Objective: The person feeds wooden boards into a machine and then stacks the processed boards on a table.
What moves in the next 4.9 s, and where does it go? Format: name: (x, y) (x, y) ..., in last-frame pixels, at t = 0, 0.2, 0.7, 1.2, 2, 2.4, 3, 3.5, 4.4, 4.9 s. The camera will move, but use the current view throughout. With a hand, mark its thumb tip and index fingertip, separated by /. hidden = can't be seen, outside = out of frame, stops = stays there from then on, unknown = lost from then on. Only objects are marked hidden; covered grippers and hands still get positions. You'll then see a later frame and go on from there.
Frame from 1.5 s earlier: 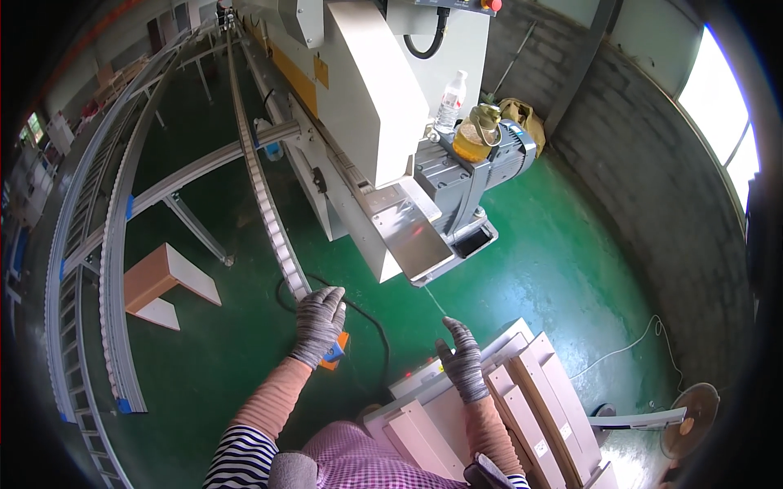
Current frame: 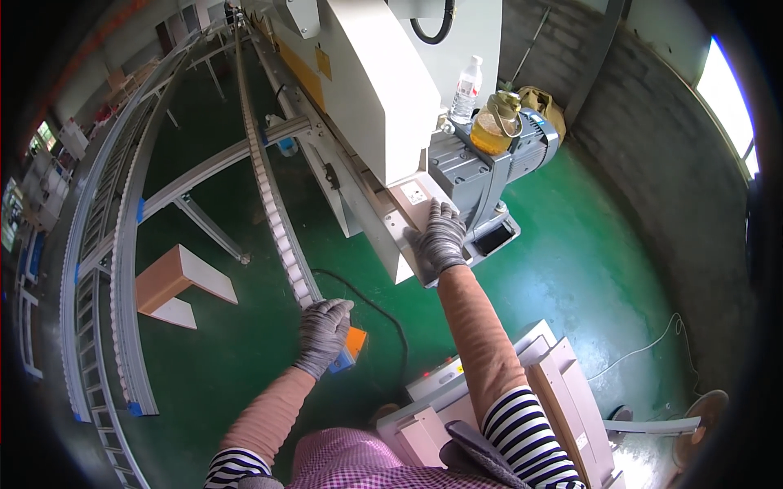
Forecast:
short pinkish wooden board with white label: (422, 200) (426, 245) (505, 482) outside stops
left hand: (348, 315)/(350, 304) (343, 316)/(346, 306) (479, 453)/(481, 441) outside (448, 467)/(450, 452) (390, 378)/(391, 361) (355, 320)/(344, 302) (351, 322)/(344, 308) (356, 322)/(353, 310) (465, 463)/(477, 444)
right hand: (411, 233)/(444, 201) (443, 297)/(467, 260) outside outside outside outside/(482, 472) (459, 381)/(476, 348) (438, 343)/(451, 312) (424, 423)/(429, 405) outside

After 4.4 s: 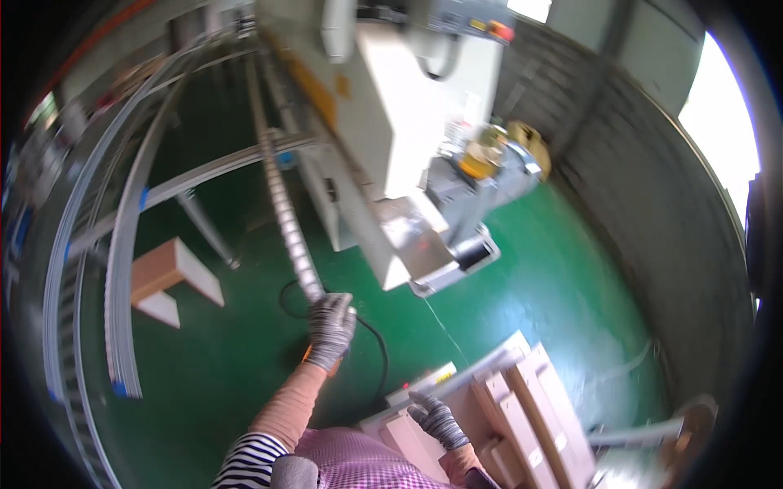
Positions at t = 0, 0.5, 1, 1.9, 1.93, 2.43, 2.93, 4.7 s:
stack of short pinkish wooden boards: (504, 465) (504, 465) outside outside outside hidden hidden hidden
left hand: (350, 310)/(348, 298) (452, 451)/(462, 433) (503, 474)/(492, 471) outside outside outside unknown
right hand: (410, 410)/(414, 394) outside outside outside outside unknown

